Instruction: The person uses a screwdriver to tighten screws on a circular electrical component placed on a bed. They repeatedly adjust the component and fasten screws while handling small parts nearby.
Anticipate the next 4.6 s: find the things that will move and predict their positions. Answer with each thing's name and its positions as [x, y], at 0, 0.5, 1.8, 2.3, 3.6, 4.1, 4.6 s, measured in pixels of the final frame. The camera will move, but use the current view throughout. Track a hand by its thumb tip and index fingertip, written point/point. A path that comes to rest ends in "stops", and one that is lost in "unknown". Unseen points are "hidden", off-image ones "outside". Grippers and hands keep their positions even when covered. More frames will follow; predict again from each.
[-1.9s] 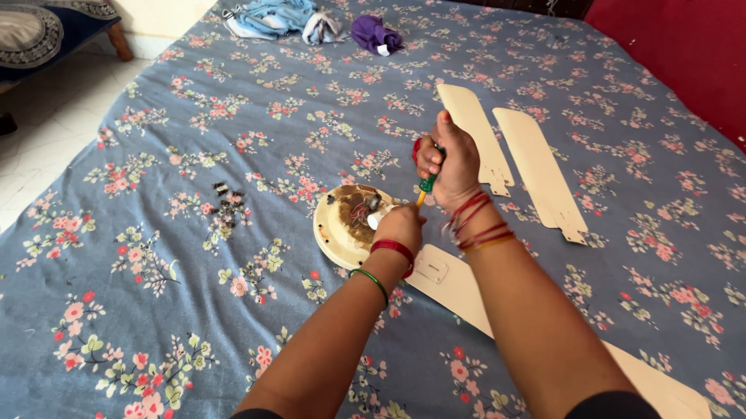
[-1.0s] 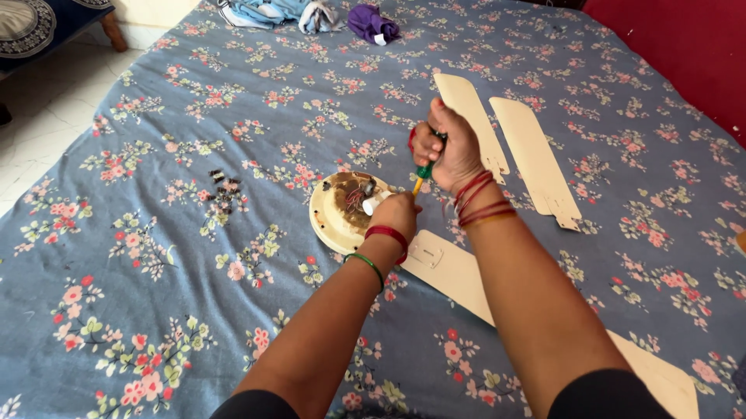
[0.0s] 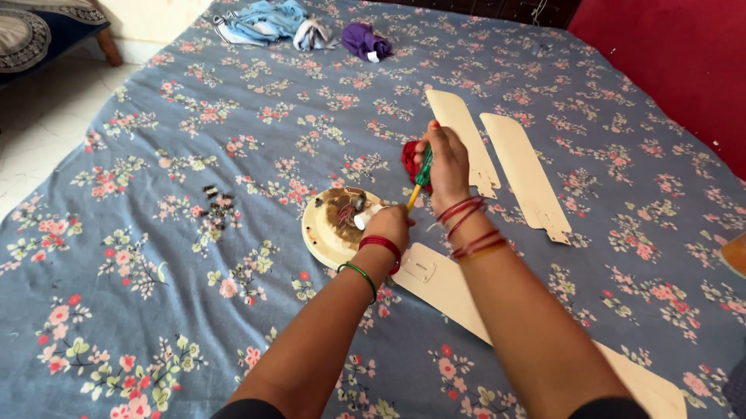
screwdriver with green handle and yellow shaft: [421, 183] [412, 187] [419, 191] [418, 182] [415, 194] [420, 185] [412, 196]
right hand: [441, 120]/[430, 142] [433, 119]/[431, 152] [460, 128]/[440, 149] [427, 118]/[433, 147] [446, 128]/[431, 154] [441, 110]/[438, 147] [435, 127]/[420, 162]

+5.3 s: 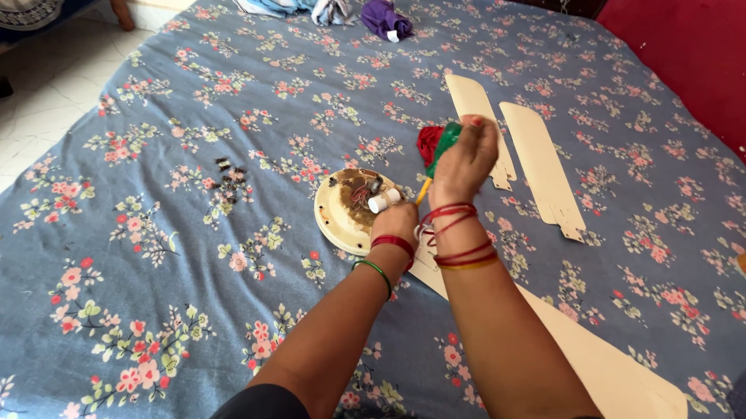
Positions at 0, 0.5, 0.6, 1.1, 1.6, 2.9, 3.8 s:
left hand: [410, 223]/[411, 218] [407, 228]/[410, 213] [406, 218]/[408, 213] [407, 219]/[409, 220] [405, 219]/[407, 216] [404, 219]/[408, 220] [403, 255]/[399, 225]
right hand: [480, 122]/[466, 125] [460, 138]/[431, 159] [454, 135]/[433, 158] [498, 95]/[470, 116] [478, 74]/[471, 126] [489, 104]/[467, 124] [415, 115]/[437, 134]

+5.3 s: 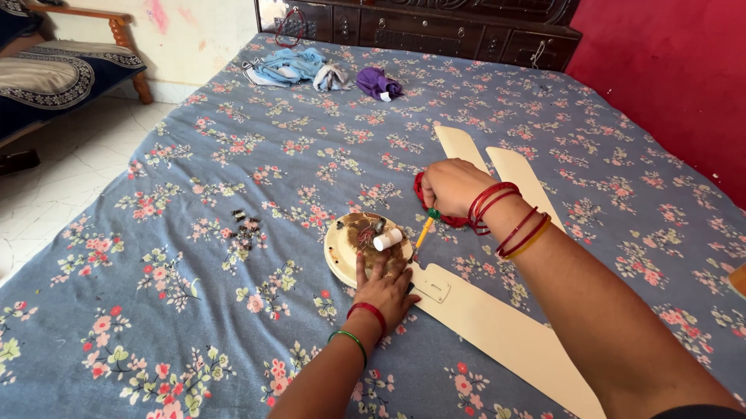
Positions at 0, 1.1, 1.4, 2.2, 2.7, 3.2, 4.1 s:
screwdriver with green handle and yellow shaft: [432, 215] [433, 220] [449, 222] [437, 211] [442, 214] [430, 214] [444, 211]
right hand: [451, 205]/[435, 206] [440, 228]/[442, 210] [450, 227]/[471, 199] [444, 203]/[436, 199] [436, 209]/[468, 194] [440, 207]/[439, 199] [441, 206]/[464, 196]

